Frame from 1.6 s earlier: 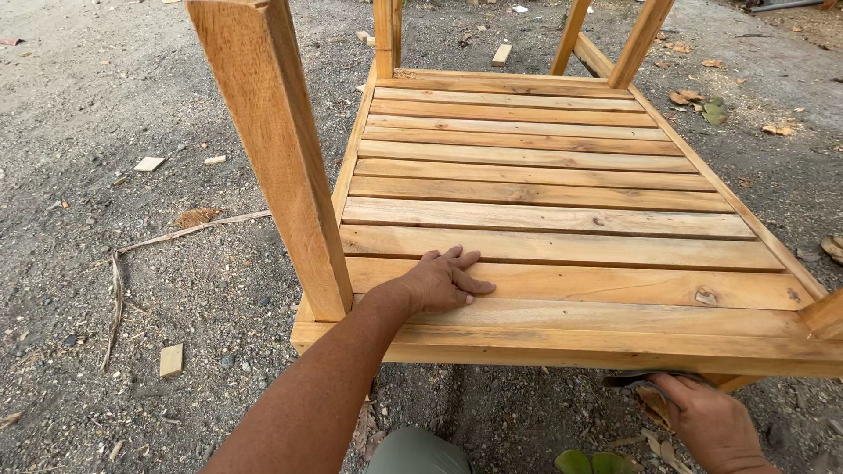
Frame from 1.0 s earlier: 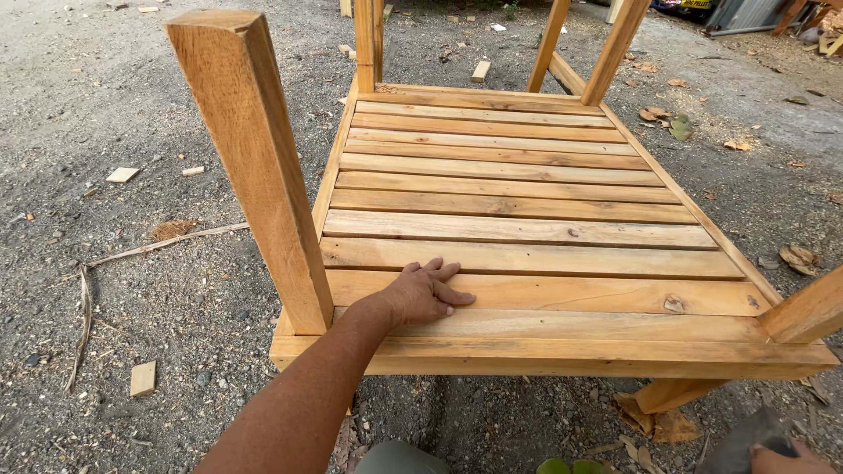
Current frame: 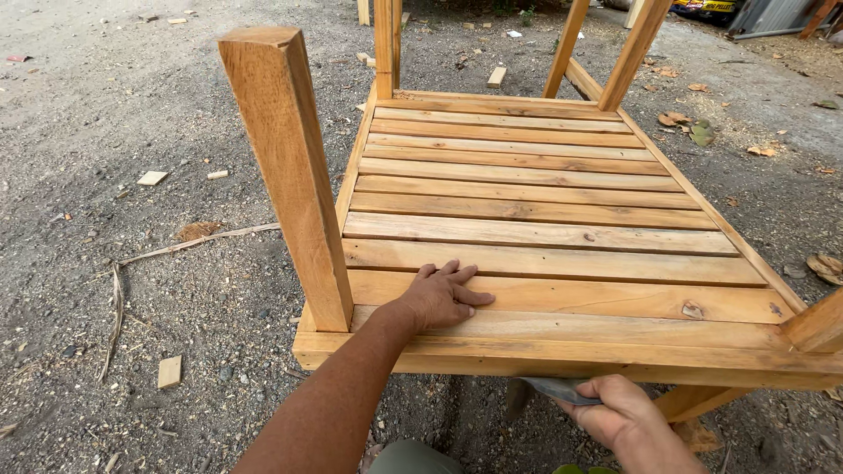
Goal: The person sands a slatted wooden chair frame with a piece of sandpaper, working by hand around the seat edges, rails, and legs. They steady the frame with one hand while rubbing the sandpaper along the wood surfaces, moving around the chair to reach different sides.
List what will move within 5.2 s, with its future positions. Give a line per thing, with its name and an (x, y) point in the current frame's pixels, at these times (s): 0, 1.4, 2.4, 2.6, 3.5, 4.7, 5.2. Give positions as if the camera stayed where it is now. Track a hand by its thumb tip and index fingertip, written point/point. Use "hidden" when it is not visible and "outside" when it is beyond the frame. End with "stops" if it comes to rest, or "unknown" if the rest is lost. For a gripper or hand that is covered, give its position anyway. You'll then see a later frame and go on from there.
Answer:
dark gray sandpaper sheet: (560, 390) (377, 393) (684, 407) (615, 406) (520, 325) (464, 329) (513, 319)
left hand: (477, 312)/(493, 303) (452, 324)/(470, 308) (441, 319)/(461, 307) (441, 318)/(460, 307) (436, 307)/(444, 277) (445, 248)/(444, 267) (448, 244)/(442, 265)
right hand: (585, 384)/(585, 379) (394, 380)/(396, 361) (719, 392)/(731, 393) (645, 386)/(652, 385) (510, 380)/(493, 347) (452, 385)/(436, 349) (499, 363)/(482, 331)

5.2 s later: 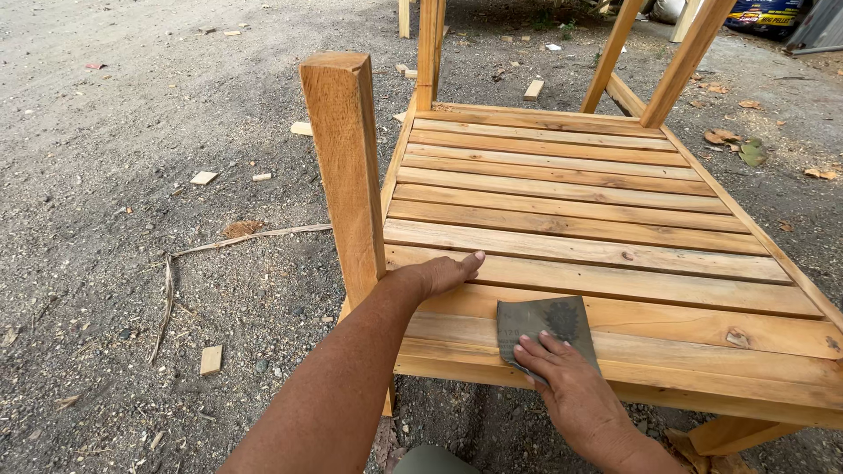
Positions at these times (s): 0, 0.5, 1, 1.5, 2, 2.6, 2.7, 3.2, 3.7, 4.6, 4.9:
dark gray sandpaper sheet: (545, 334) (464, 339) (439, 323) (710, 328) (774, 349) (778, 360) (772, 359) (803, 391) outside outside outside
left hand: (482, 256)/(474, 276) (490, 258)/(477, 278) (483, 255)/(473, 275) (493, 270)/(473, 285) (645, 367)/(618, 319) (654, 409)/(638, 326) (654, 411)/(636, 325) (673, 424)/(667, 336) (760, 445)/(756, 353) (765, 451)/(770, 360) (769, 455)/(773, 361)
right hand: (529, 379)/(512, 345) (453, 402)/(434, 362) (423, 367)/(411, 333) (674, 333)/(680, 315) (746, 364)/(755, 344) (769, 381)/(774, 357) (748, 385)/(753, 363) (782, 436)/(784, 398) outside outside outside

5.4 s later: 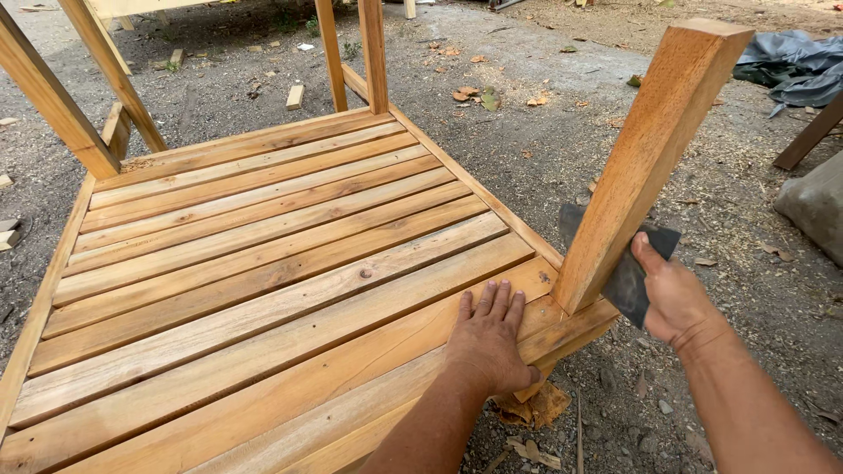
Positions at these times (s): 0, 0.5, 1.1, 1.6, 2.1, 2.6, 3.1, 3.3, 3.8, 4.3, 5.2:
dark gray sandpaper sheet: (624, 267) (618, 267) (623, 268) (626, 253) (650, 184) (699, 132) (721, 37) (714, 112) (716, 103) (692, 105) (623, 278)
left hand: (537, 376)/(518, 292) (535, 369)/(520, 289) (532, 363)/(545, 294) (544, 361)/(543, 294) (537, 362)/(541, 296) (538, 362)/(542, 298) (537, 359)/(540, 295) (538, 362)/(539, 297) (541, 359)/(541, 297) (540, 362)/(542, 296) (583, 254)/(557, 185)
right hand: (639, 231)/(610, 238) (626, 237)/(599, 239) (633, 238)/(605, 243) (632, 234)/(609, 234) (669, 165)/(634, 170) (731, 101)/(687, 101) (775, 40)/(730, 44) (733, 115)/(693, 106) (747, 96)/(703, 96) (733, 83)/(693, 87) (622, 256)/(608, 256)

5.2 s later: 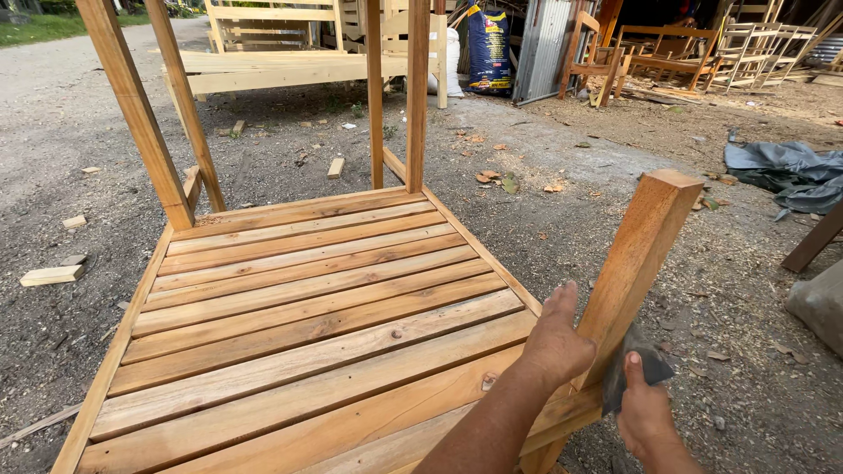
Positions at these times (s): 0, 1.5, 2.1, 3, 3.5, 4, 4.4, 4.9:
dark gray sandpaper sheet: (634, 366) (695, 183) (698, 230) (632, 346) (634, 281) (612, 290) (624, 251) (610, 255)
left hand: (594, 340)/(571, 275) (571, 368)/(548, 294) (588, 366)/(570, 296) (560, 313)/(540, 298) (558, 305)/(542, 296) (542, 306)/(529, 299) (528, 303)/(517, 298) (534, 304)/(520, 296)
right hand: (631, 345)/(619, 343) (735, 183)/(701, 182) (727, 231)/(706, 227) (611, 348)/(627, 331) (591, 314)/(603, 278) (602, 335)/(576, 291) (616, 302)/(599, 261) (605, 295)/(594, 263)

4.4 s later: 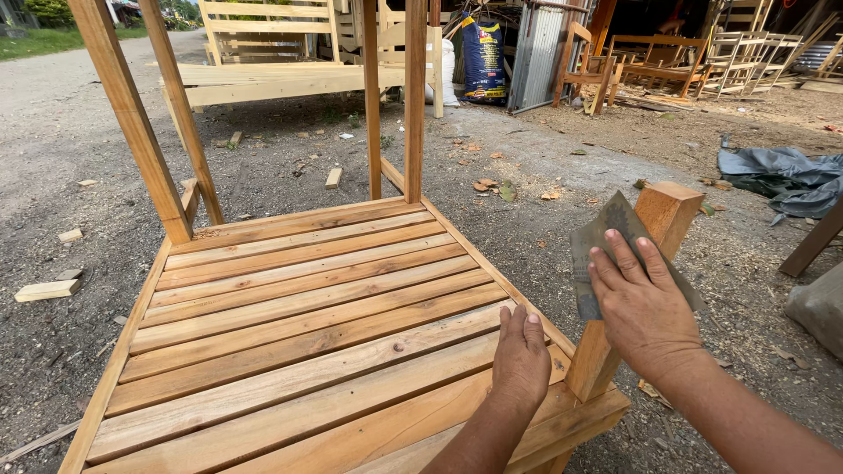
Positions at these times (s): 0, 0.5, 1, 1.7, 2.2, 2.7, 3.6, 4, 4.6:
dark gray sandpaper sheet: (624, 261) (610, 264) (597, 272) (633, 265) (622, 294) (607, 315) (661, 203) (617, 297) (657, 260)
left hand: (529, 314)/(518, 308) (536, 314)/(521, 307) (530, 316)/(518, 309) (518, 326)/(508, 319) (506, 335)/(496, 327) (511, 333)/(501, 323) (516, 344)/(506, 334) (503, 340)/(493, 332) (507, 343)/(498, 334)
right hand: (617, 311)/(599, 270) (606, 305)/(594, 272) (597, 305)/(602, 288) (591, 309)/(597, 304) (571, 316)/(578, 319) (560, 348)/(569, 341) (598, 258)/(615, 264) (568, 323)/(577, 325) (598, 305)/(610, 303)

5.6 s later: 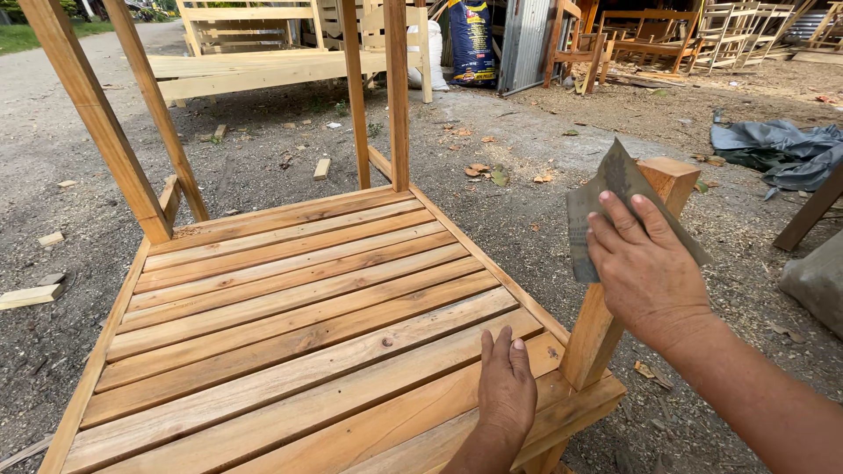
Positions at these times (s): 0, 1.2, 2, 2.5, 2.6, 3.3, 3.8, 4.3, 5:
dark gray sandpaper sheet: (624, 213) (624, 221) (632, 198) (659, 149) (655, 160) (640, 195) (625, 219) (606, 268) (613, 276)
right hand: (616, 271)/(598, 233) (622, 272)/(598, 244) (611, 258)/(599, 227) (629, 199)/(624, 178) (631, 214)/(616, 184) (619, 257)/(609, 220) (619, 275)/(602, 242) (616, 316)/(583, 289) (622, 329)/(594, 295)

